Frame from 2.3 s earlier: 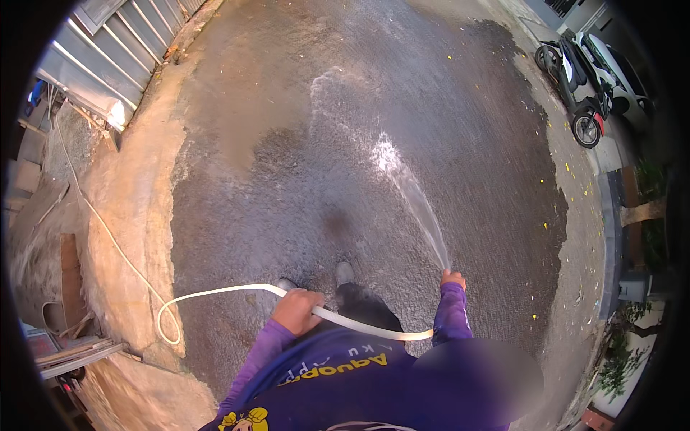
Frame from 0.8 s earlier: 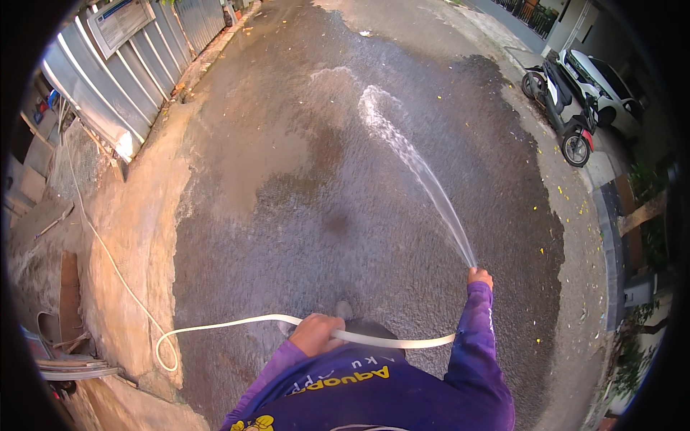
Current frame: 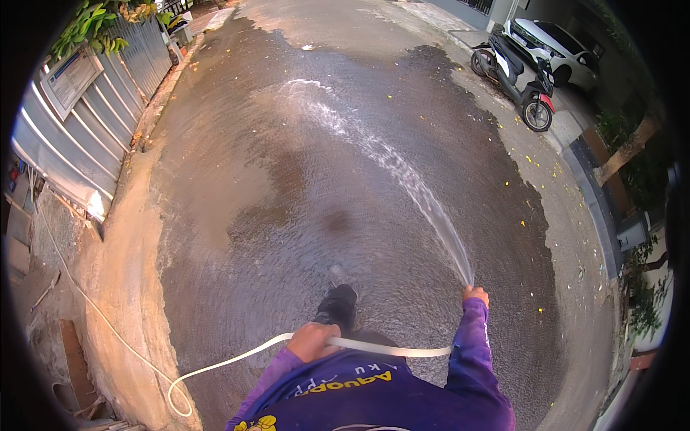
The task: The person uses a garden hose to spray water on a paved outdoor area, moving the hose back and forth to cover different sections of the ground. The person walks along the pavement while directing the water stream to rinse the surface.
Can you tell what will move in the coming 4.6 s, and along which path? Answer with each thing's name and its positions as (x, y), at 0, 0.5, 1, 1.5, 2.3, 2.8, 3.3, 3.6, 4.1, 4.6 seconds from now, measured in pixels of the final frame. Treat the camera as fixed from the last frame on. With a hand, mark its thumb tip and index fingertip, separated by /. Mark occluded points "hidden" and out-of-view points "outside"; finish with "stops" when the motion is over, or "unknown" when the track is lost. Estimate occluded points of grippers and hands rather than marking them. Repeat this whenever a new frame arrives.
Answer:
cream-white garden hose: (361, 346) (379, 323) (397, 278) (412, 254) (440, 234) (441, 244) (438, 246) (438, 246) (441, 247) (443, 250)
left hand: (338, 348)/(335, 340) (351, 312)/(348, 305) (366, 268)/(361, 261) (379, 240)/(374, 234) (434, 215)/(426, 211) (442, 226)/(433, 222) (441, 230)/(433, 224) (439, 231)/(432, 225) (441, 232)/(433, 226) (443, 233)/(437, 227)
right hand: (470, 286)/(473, 292) (477, 275)/(479, 279) (481, 222)/(484, 226) (486, 202)/(488, 206) (477, 177)/(479, 182) (468, 178)/(469, 182) (468, 181)/(469, 186) (470, 180)/(469, 184) (469, 179)/(469, 183) (464, 188)/(466, 192)

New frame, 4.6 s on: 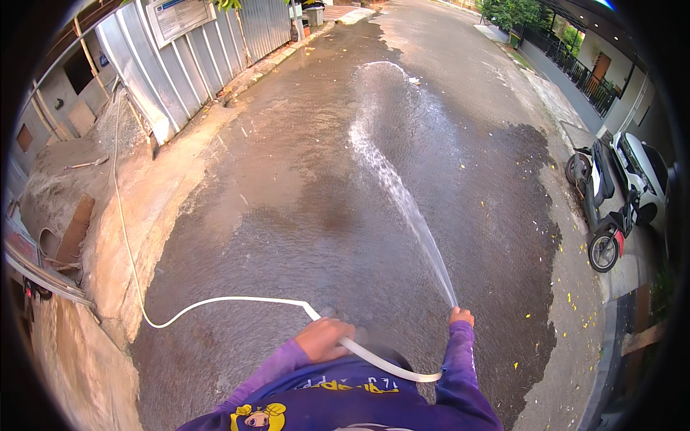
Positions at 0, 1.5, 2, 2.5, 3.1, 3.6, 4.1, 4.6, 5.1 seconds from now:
cream-white garden hose: (370, 358) (229, 318) (259, 358) outside outside outside outside outside outside
left hand: (350, 349)/(348, 340) (328, 348)/(326, 335) (284, 413)/(275, 406) outside outside outside outside outside outside
right hand: (456, 308)/(458, 312) (427, 282)/(436, 289) (407, 342)/(414, 347) (409, 379)/(416, 382) (419, 373)/(421, 374) (423, 376)/(424, 376) (412, 384)/(416, 385) (385, 394)/(391, 396) (356, 390)/(362, 392)

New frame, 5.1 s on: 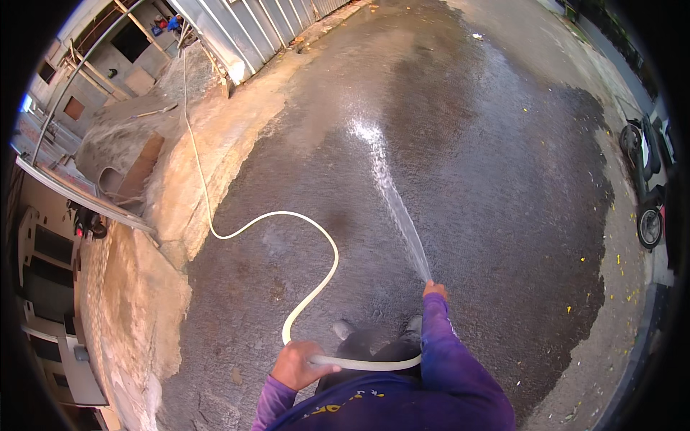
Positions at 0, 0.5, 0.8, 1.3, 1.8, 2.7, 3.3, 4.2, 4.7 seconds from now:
cream-white garden hose: (351, 364) (311, 355) (306, 355) (297, 334) (295, 305) (277, 292) (269, 290) (252, 289) (229, 284)
left hand: (338, 369)/(322, 359) (280, 356)/(269, 344) (270, 352)/(260, 341) (259, 326)/(251, 316) (254, 287)/(247, 279) (235, 266)/(229, 260) (226, 262)/(220, 257) (205, 257)/(201, 253) (184, 253)/(181, 249)
right hand: (430, 282)/(434, 289) (406, 281)/(411, 289) (404, 292)/(411, 300) (399, 265)/(405, 274) (388, 250)/(395, 259) (366, 234)/(375, 243) (350, 237)/(361, 247) (325, 241)/(335, 251) (297, 236)/(308, 246)

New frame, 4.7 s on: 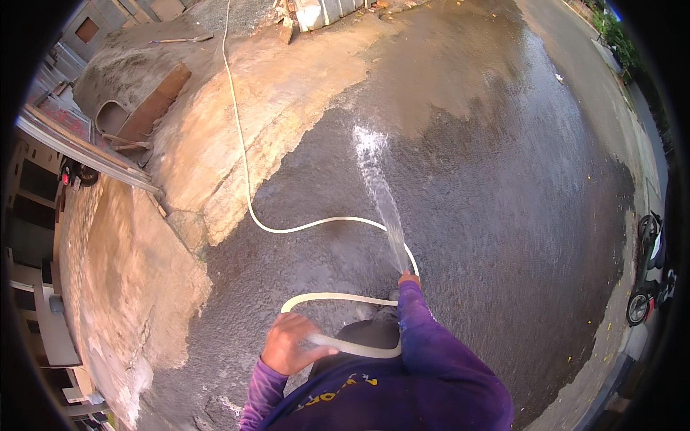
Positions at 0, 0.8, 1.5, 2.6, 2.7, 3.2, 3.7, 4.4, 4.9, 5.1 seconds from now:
cream-white garden hose: (347, 347) (324, 288) (324, 238) (288, 144) (287, 142) (286, 120) (294, 107) (298, 97) stops
left hand: (334, 350)/(318, 337) (301, 263)/(286, 251) (307, 186)/(297, 175) (275, 83)/(270, 80) (274, 83)/(269, 80) (274, 74)/(268, 73) (291, 58)/(283, 56) (294, 53)/(285, 52) stops
right hand: (404, 269)/(409, 279) (388, 224)/(392, 235) (400, 207)/(404, 220) (363, 145)/(366, 159) (363, 145)/(366, 158) (361, 121)/(364, 134) (363, 115)/(365, 127) (367, 96)/(370, 108) (372, 109)/(374, 121) (376, 104)/(378, 115)

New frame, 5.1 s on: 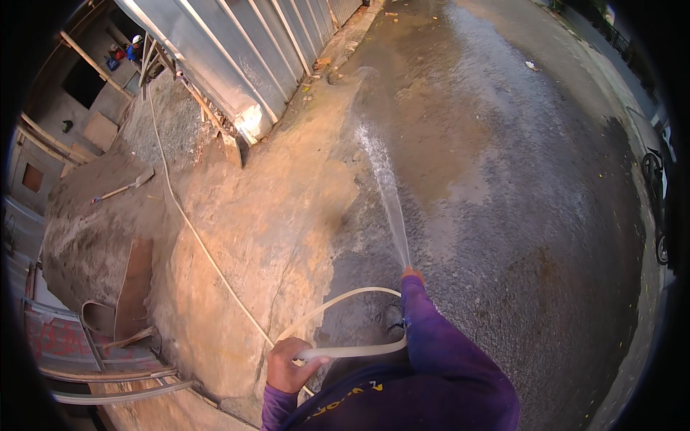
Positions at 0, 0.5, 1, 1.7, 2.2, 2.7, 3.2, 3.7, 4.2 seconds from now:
cream-white garden hose: (341, 352) (341, 355) (350, 369) (365, 400) (374, 407) (385, 408) (409, 405) (450, 402) (462, 388)
left hand: (327, 359)/(311, 354) (323, 369)/(308, 363) (333, 386)/(318, 377) (351, 418)/(337, 407) (360, 420)/(347, 408) (374, 421)/(363, 409) (417, 422)/(404, 412) (474, 416)/(462, 408) (490, 400)/(480, 394)
right hand: (407, 265)/(412, 273) (408, 266)/(413, 274) (422, 296)/(430, 303) (448, 351)/(451, 356) (456, 367)/(460, 374) (462, 362)/(465, 368) (467, 358)/(471, 364) (499, 345)/(499, 348) (509, 323)/(508, 328)

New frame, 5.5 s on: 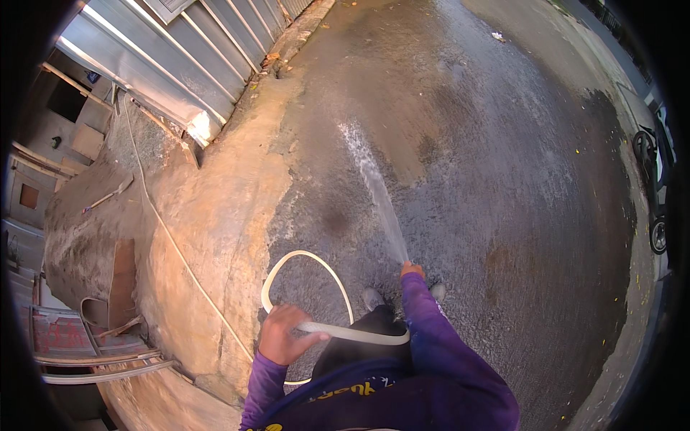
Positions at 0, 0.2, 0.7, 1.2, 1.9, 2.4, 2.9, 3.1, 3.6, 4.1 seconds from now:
cream-white garden hose: (343, 333) (349, 333) (349, 346) (335, 346) (322, 346) (327, 345) (327, 344) (327, 343) stops
left hand: (326, 336)/(308, 325) (335, 338)/(315, 326) (336, 345)/(318, 335) (313, 343)/(294, 334) (295, 344)/(277, 335) (300, 344)/(283, 335) (300, 345)/(282, 335) (300, 344)/(281, 335) (297, 343)/(278, 333) (294, 339)/(276, 330)
right hand: (407, 261)/(412, 268) (411, 263)/(417, 270) (402, 281)/(409, 289) (383, 282)/(392, 290) (369, 264)/(378, 273) (378, 259)/(386, 269) (377, 251)/(385, 261) (376, 251)/(384, 261) (369, 251)/(378, 259) (368, 240)/(376, 250)

